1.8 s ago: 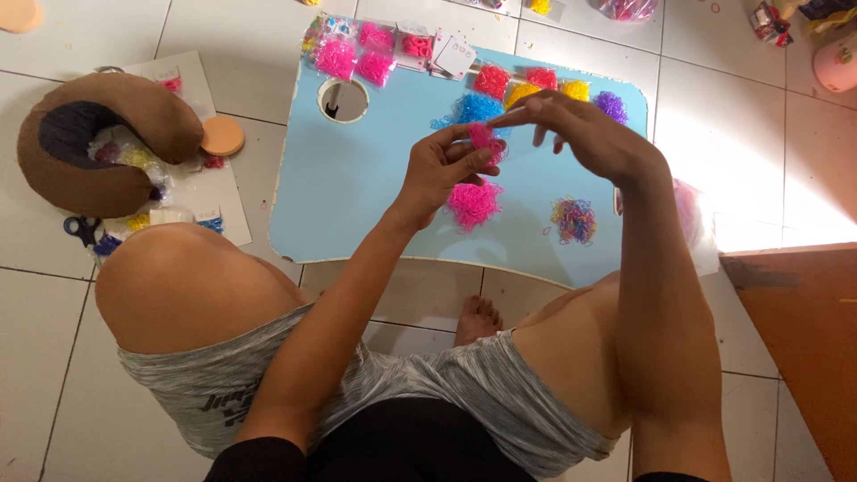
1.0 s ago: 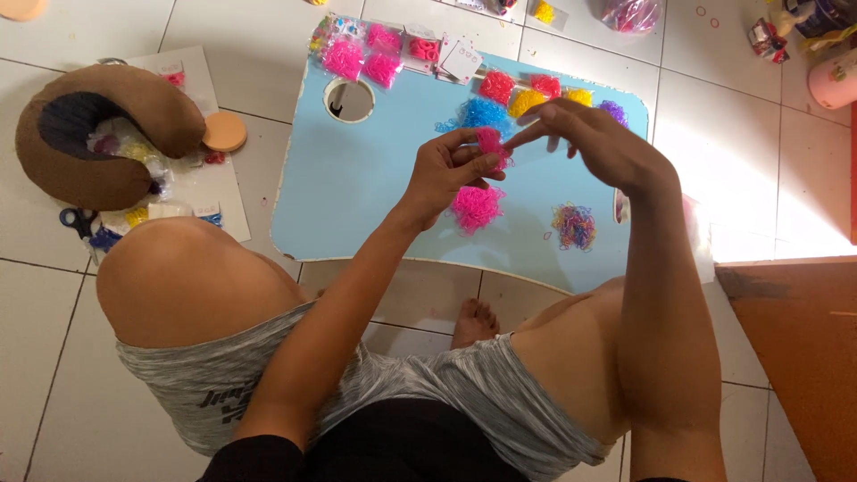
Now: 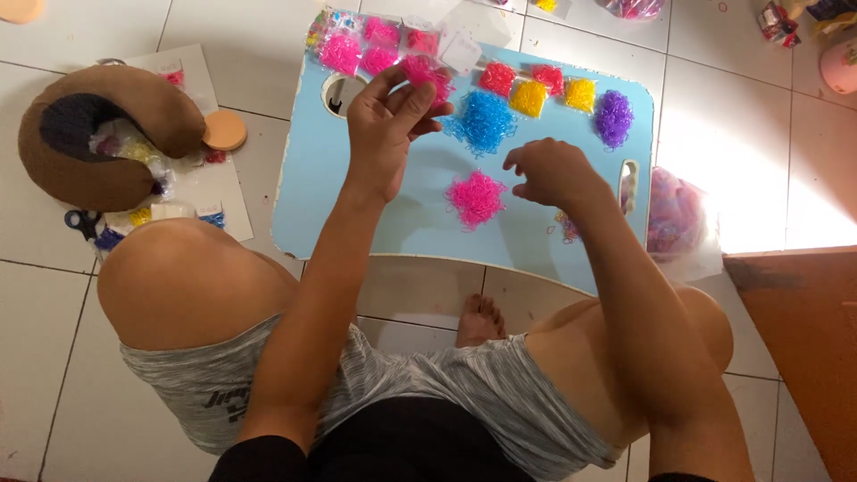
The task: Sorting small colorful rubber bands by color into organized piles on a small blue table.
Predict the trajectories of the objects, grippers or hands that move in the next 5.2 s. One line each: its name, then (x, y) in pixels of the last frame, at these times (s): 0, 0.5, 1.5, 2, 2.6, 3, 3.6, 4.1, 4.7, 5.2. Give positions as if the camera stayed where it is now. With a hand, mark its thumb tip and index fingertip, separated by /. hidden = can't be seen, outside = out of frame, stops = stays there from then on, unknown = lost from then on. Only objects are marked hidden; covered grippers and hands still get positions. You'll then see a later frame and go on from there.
small clear bag of pink rubber bands: (428, 74) (420, 59) (425, 64) (428, 67) (427, 69) (425, 68) (427, 70) (430, 72) (490, 133) (493, 139)
left hand: (427, 94)/(422, 73) (415, 84)/(410, 66) (422, 89)/(416, 68) (424, 92)/(418, 66) (423, 94)/(419, 66) (422, 92)/(419, 66) (425, 95)/(422, 69) (430, 97)/(427, 68) (488, 150)/(487, 130) (490, 155)/(488, 135)
right hand: (520, 193)/(509, 169) (510, 191)/(506, 184) (511, 190)/(509, 184) (515, 191)/(512, 187) (509, 201)/(508, 190) (524, 185)/(520, 180) (508, 190)/(511, 179) (511, 191)/(511, 182) (543, 117)/(549, 108) (544, 117)/(550, 106)

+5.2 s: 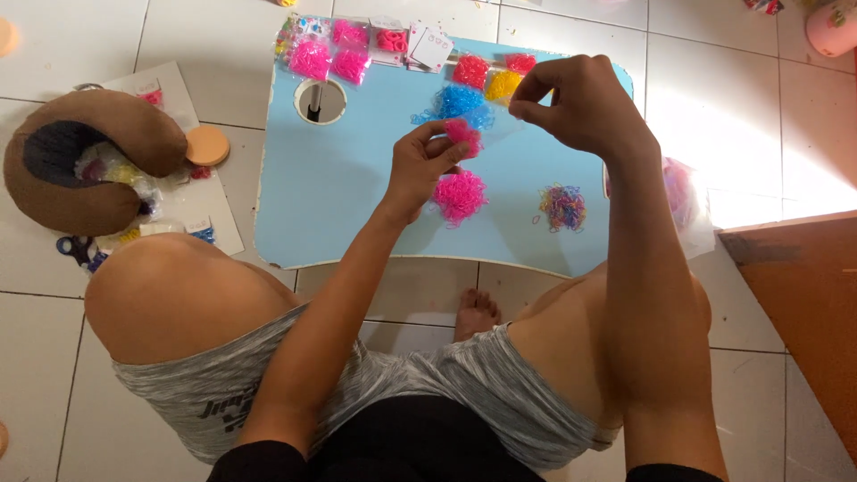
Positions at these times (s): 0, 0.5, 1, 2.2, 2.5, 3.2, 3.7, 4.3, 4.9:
small clear bag of pink rubber bands: (467, 134) (474, 144) (471, 142) (386, 68) (336, 46) (344, 49) (375, 66) (448, 118) (461, 128)
left hand: (466, 150)/(463, 130) (475, 161)/(473, 134) (472, 157)/(469, 132) (387, 92)/(381, 73) (332, 73)/(329, 62) (343, 76)/(339, 66) (380, 87)/(375, 73) (447, 133)/(445, 112) (459, 143)/(456, 123)
right hand: (516, 108)/(522, 95) (497, 97)/(500, 98) (489, 96)/(487, 136) (514, 84)/(509, 69) (457, 193)/(463, 176) (456, 186)/(455, 183) (464, 158)/(467, 152) (511, 98)/(518, 92) (522, 73)/(516, 95)

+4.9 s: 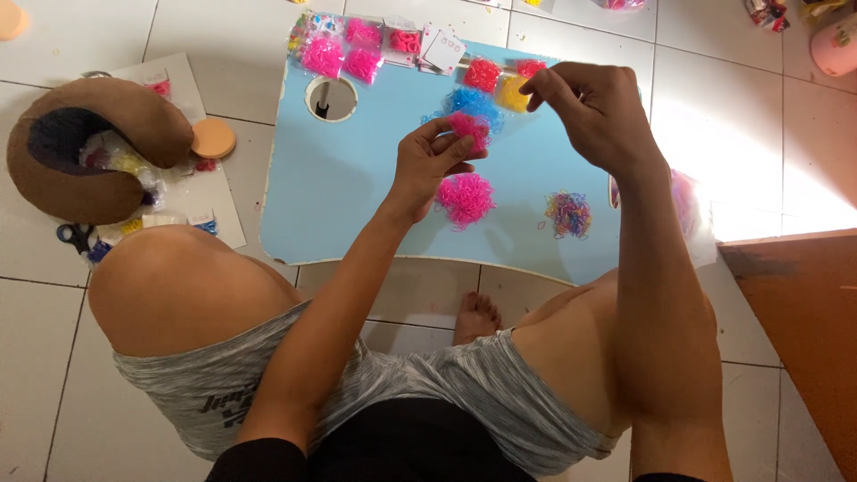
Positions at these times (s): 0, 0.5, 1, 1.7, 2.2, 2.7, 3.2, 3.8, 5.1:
small clear bag of pink rubber bands: (471, 129) (477, 133) (477, 129) (474, 131) (470, 132) (474, 131) (473, 126) (477, 132) (402, 73)
left hand: (469, 144)/(466, 124) (477, 150)/(480, 129) (471, 143)/(479, 128) (470, 144)/(483, 135) (458, 133)/(475, 132) (458, 133)/(468, 124) (464, 137)/(468, 121) (463, 137)/(470, 126) (381, 83)/(382, 70)
right hand: (536, 75)/(529, 98) (506, 103)/(491, 121) (514, 103)/(500, 120) (509, 105)/(488, 131) (486, 121)/(486, 147) (492, 125)/(488, 134) (496, 120)/(487, 132) (504, 102)/(487, 133) (439, 194)/(446, 180)

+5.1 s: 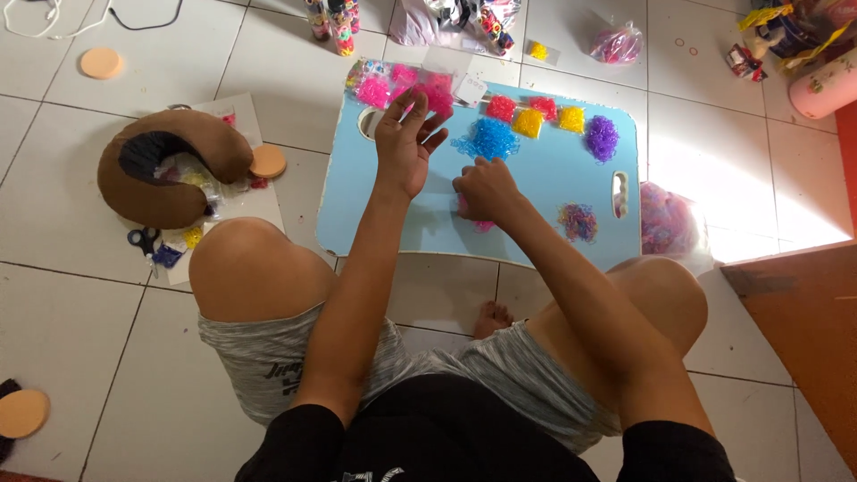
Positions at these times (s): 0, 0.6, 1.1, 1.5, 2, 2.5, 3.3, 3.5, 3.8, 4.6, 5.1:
small clear bag of pink rubber bands: (437, 94) (430, 99) (435, 103) (472, 130) (492, 144) (498, 153) (500, 154) (500, 156) (500, 155) (495, 149) (495, 147)
left hand: (420, 101)/(420, 92) (428, 109)/(420, 95) (434, 113)/(425, 97) (471, 139)/(465, 123) (491, 154)/(484, 137) (494, 162)/(491, 145) (497, 163)/(493, 146) (499, 165)/(495, 145) (498, 162)/(495, 145) (489, 152)/(498, 145) (488, 148)/(498, 142)
right hand: (461, 202)/(466, 190) (469, 182)/(463, 176) (475, 165)/(473, 156) (525, 104)/(529, 95) (531, 119)/(538, 107) (521, 121)/(531, 108) (530, 99)/(528, 137) (513, 112)/(510, 141) (515, 114)/(510, 140) (527, 108)/(510, 140) (524, 108)/(507, 139)

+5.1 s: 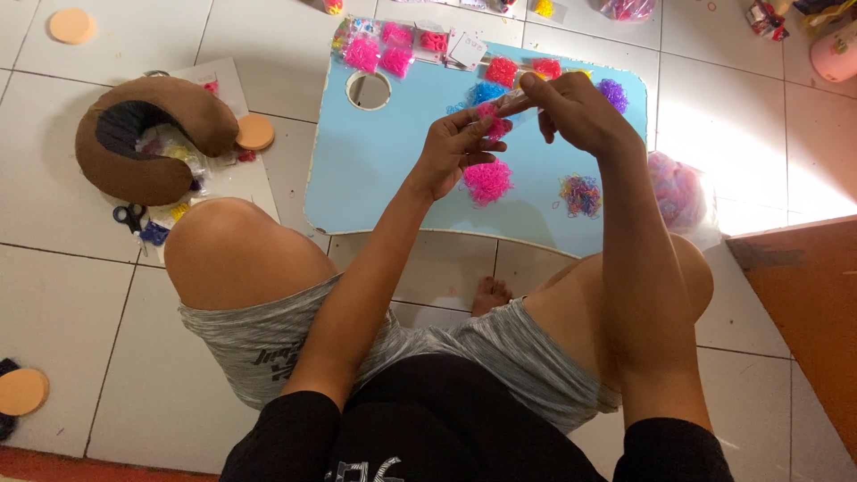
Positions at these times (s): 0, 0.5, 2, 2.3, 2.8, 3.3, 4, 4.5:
small clear bag of pink rubber bands: (494, 119) (482, 101) (419, 58) (434, 66) (436, 73) (482, 107) (486, 113) (491, 117)
left hand: (487, 121)/(497, 114) (477, 110)/(482, 97) (416, 67)/(418, 65) (430, 78)/(431, 69) (435, 83)/(434, 73) (480, 115)/(481, 104) (483, 122)/(486, 110) (489, 125)/(495, 112)
right hand: (526, 75)/(507, 111) (596, 32)/(547, 63) (482, 138)/(483, 131) (514, 115)/(518, 107) (500, 92)/(501, 84) (529, 71)/(538, 62) (533, 61)/(519, 94) (515, 85)/(503, 106)

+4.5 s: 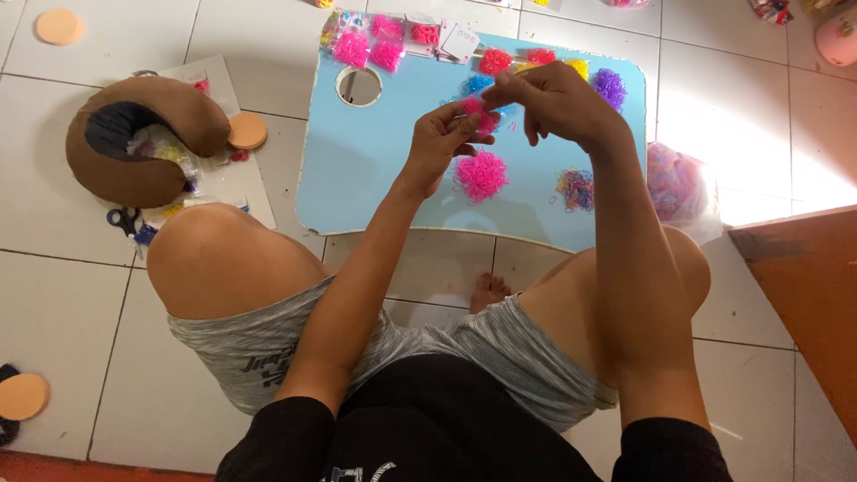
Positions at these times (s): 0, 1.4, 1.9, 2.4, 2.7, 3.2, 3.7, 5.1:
small clear bag of pink rubber bands: (479, 114) (384, 40) (381, 41) (391, 45) (427, 71) (462, 99) (462, 100) (466, 108)
left hand: (477, 121)/(483, 107) (382, 56)/(385, 54) (380, 58)/(380, 49) (392, 61)/(389, 46) (425, 83)/(423, 67) (460, 108)/(464, 94) (462, 110)/(463, 94) (469, 118)/(473, 96)
right hand: (501, 80)/(490, 102) (455, 165)/(459, 164) (452, 167)/(454, 170) (445, 157)/(440, 149) (483, 89)/(489, 77) (516, 74)/(521, 58) (511, 70)/(519, 58) (489, 92)/(484, 113)

